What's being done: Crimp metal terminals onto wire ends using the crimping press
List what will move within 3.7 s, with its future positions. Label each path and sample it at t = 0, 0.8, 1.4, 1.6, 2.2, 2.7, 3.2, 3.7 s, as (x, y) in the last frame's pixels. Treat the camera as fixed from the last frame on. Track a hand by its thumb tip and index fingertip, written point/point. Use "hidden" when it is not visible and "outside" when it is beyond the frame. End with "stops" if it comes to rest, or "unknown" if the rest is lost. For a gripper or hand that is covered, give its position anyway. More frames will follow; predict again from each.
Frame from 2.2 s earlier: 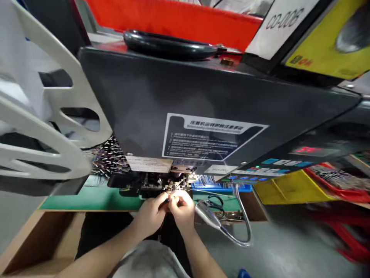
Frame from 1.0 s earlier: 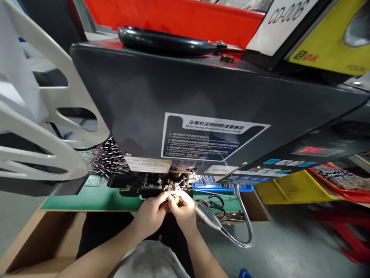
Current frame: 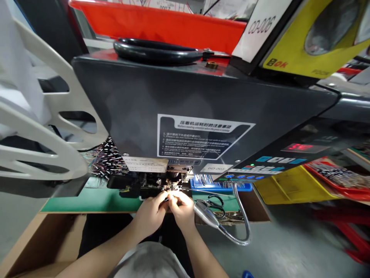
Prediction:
right hand: (170, 195)/(167, 194) (171, 196)/(172, 202) (171, 196)/(173, 203) (170, 197)/(168, 197) stops

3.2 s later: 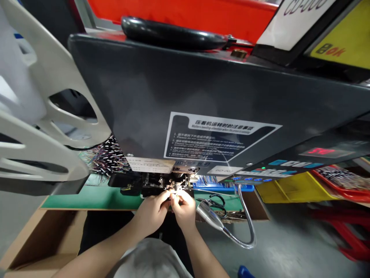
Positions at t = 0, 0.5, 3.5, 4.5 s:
short black multi-wire cable: hidden hidden (89, 211) (139, 226)
left hand: (167, 201)/(175, 193) (167, 202)/(173, 201) (84, 213)/(92, 210) (146, 222)/(148, 226)
right hand: (172, 194)/(169, 195) (172, 198)/(171, 194) (113, 231)/(113, 225) (150, 224)/(151, 226)

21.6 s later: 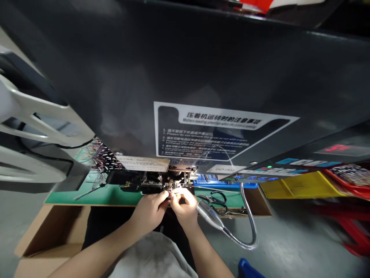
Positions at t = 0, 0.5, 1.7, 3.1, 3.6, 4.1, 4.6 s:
short black multi-wire cable: (95, 188) (95, 188) (95, 188) (95, 188) (103, 184) (109, 199) (132, 232)
left hand: (165, 200)/(169, 201) (165, 200)/(169, 201) (166, 199)/(171, 200) (143, 233)/(148, 230) (97, 196)/(102, 188) (99, 208)/(104, 204) (132, 234)/(137, 234)
right hand: (173, 194)/(171, 194) (173, 193)/(170, 192) (171, 195)/(168, 191) (244, 171)/(246, 171) unknown

